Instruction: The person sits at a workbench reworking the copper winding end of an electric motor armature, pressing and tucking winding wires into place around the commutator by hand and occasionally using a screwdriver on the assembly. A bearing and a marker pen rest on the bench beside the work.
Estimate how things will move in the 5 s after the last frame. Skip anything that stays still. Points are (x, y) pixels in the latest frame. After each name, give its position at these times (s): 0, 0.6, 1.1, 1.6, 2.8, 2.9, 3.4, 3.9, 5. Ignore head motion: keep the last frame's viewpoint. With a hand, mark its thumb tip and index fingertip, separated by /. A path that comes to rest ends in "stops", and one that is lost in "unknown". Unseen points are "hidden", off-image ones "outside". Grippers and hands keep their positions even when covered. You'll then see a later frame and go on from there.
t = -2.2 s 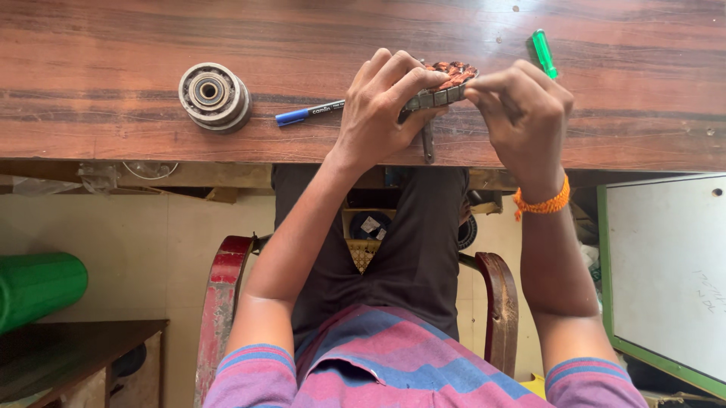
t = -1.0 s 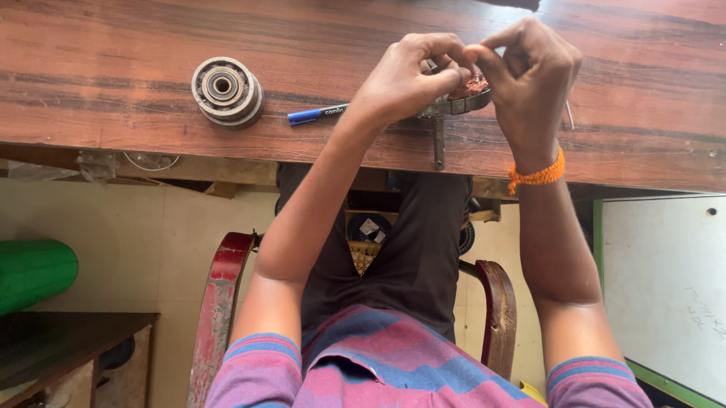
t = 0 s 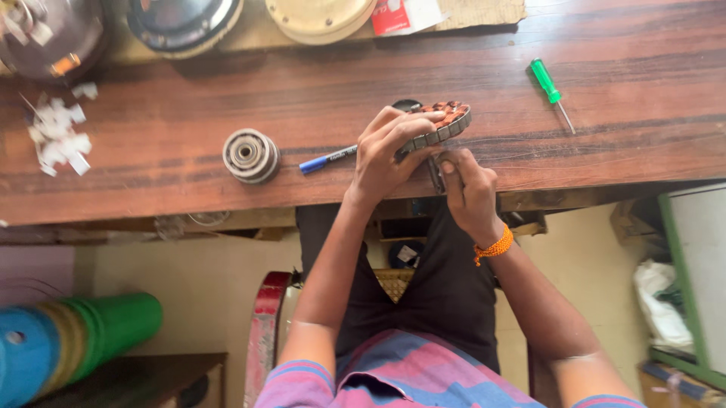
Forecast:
copper-wound motor armature: (429, 125) (420, 119) (411, 118) (408, 111) (413, 109) (411, 111) (411, 111) (421, 116) (418, 110)
left hand: (440, 147)/(435, 122) (432, 140)/(423, 109) (416, 144)/(418, 107) (406, 136)/(408, 99) unknown
right hand: (448, 160)/(443, 157) (430, 155)/(430, 149) (424, 156)/(424, 149) (428, 147)/(420, 142) (432, 144)/(428, 139) (436, 147)/(428, 144) (431, 154)/(431, 153) (441, 149)/(436, 143) (419, 72)/(436, 69)

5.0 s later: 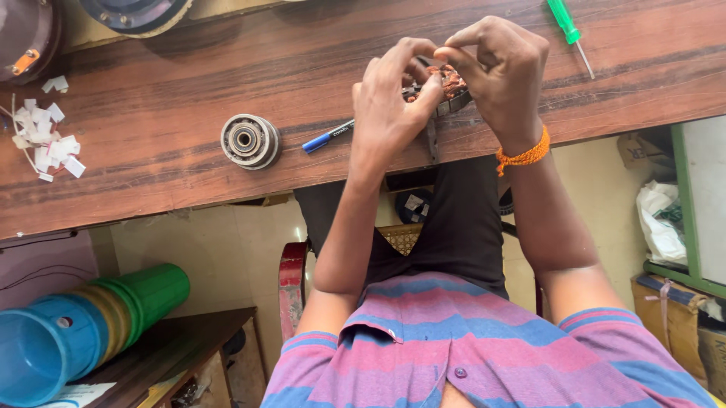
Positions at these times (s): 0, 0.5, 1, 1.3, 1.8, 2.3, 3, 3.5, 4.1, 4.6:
left hand: (436, 80)/(431, 64) (410, 102)/(416, 95) (446, 124)/(432, 86) (439, 115)/(431, 90) (442, 95)/(431, 73) (412, 105)/(414, 95) (447, 113)/(437, 87) (446, 99)/(434, 70) (409, 105)/(416, 95) (443, 114)/(441, 82)
right hand: (435, 51)/(453, 44) (428, 122)/(438, 119) (460, 130)/(461, 123) (471, 102)/(474, 99) (437, 59)/(449, 55) (425, 124)/(435, 120) (465, 114)/(472, 108) (440, 69)/(449, 64) (431, 124)/(440, 124) (455, 119)/(458, 117)

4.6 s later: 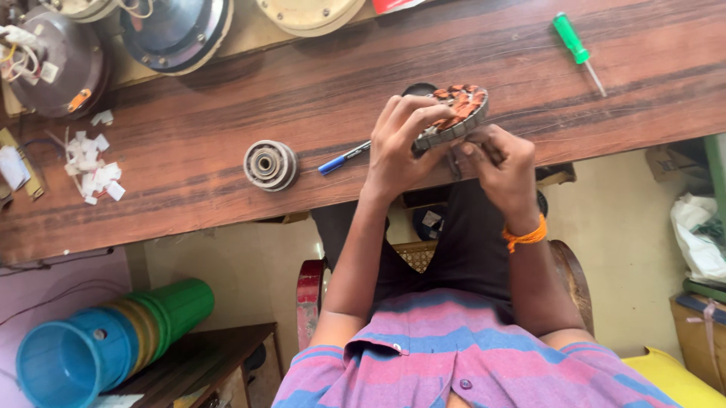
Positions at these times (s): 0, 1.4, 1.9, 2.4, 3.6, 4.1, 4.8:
copper-wound motor armature: (447, 116) (432, 117) (436, 117) (439, 121) (436, 120) (443, 120) (438, 125)
left hand: (452, 140)/(449, 111) (419, 123)/(423, 116) (447, 144)/(444, 110) (446, 143)/(443, 116) (422, 132)/(429, 118) (454, 142)/(447, 116) (450, 128)/(439, 107)
right hand: (466, 143)/(470, 141) (430, 147)/(440, 144) (472, 144)/(472, 144) (464, 112)/(464, 110) (440, 155)/(439, 157) (489, 128)/(498, 127) (441, 91)/(450, 87)

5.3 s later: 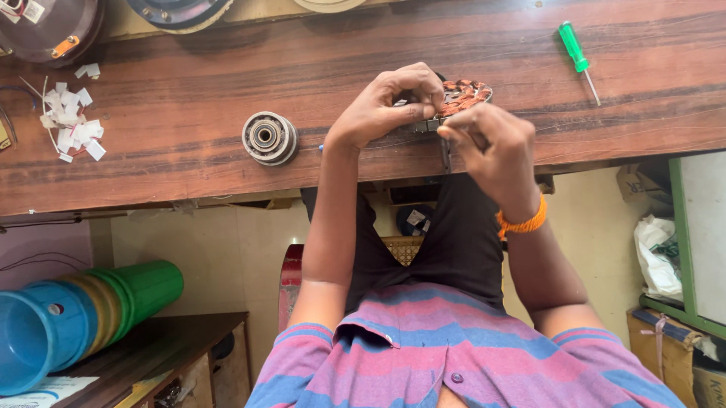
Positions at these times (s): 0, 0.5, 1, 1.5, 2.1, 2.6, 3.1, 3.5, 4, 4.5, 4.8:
left hand: (433, 116)/(435, 108) (466, 136)/(465, 96) (467, 127)/(461, 101) (461, 92)/(458, 71) (446, 114)/(451, 98) (467, 122)/(468, 96) (468, 123)/(465, 96) (471, 126)/(463, 97) (449, 100)/(461, 92) (442, 113)/(451, 101) (445, 113)/(447, 105)
right hand: (444, 127)/(456, 123) (473, 134)/(477, 137) (476, 103)/(481, 103) (455, 71)/(472, 67) (457, 139)/(466, 146) (486, 126)/(491, 123) (478, 120)/(489, 120) (466, 80)/(478, 82) (456, 80)/(472, 77) (452, 148)/(459, 153) (447, 153)/(447, 152)

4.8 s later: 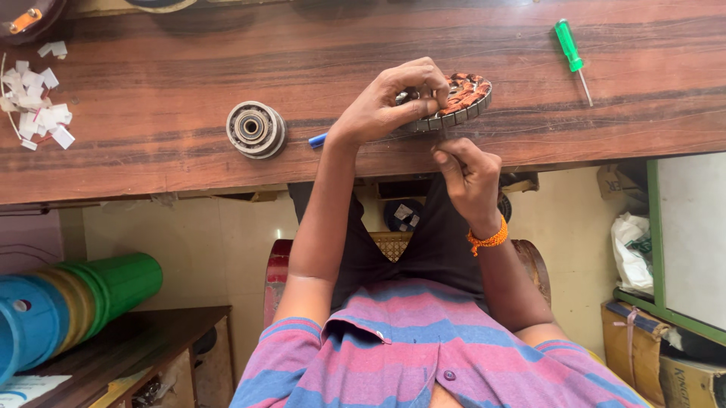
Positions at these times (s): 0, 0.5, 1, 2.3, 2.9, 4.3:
left hand: (440, 109)/(442, 101) (458, 124)/(461, 92) (452, 128)/(456, 91) (443, 111)/(442, 95) (455, 125)/(458, 94) (439, 109)/(443, 98)
right hand: (440, 150)/(440, 150) (490, 122)/(486, 117) (468, 82)/(467, 80) (435, 138)/(444, 145) (487, 122)/(490, 117) (442, 141)/(448, 144)

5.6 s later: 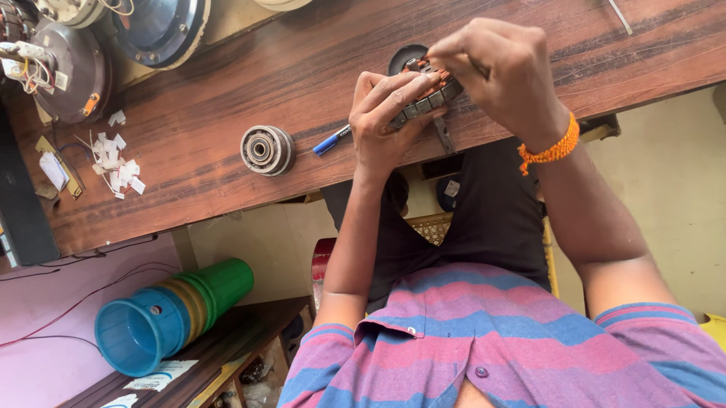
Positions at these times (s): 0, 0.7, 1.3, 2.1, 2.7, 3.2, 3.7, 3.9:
copper-wound motor armature: (423, 91) (431, 84) (436, 81) (422, 88) (424, 78) (418, 72) stops
left hand: (446, 112)/(432, 74) (417, 91)/(416, 86) (443, 120)/(433, 71) (449, 107)/(433, 69) (419, 84)/(422, 71) (406, 91)/(412, 75) (408, 88)/(416, 71) (404, 95)/(415, 80)
right hand: (441, 53)/(444, 53) (421, 118)/(432, 110) (454, 110)/(451, 106) (439, 48)/(445, 50) (439, 87)/(458, 92) (448, 117)/(462, 120) (455, 127)/(469, 131) (449, 132)/(459, 135)

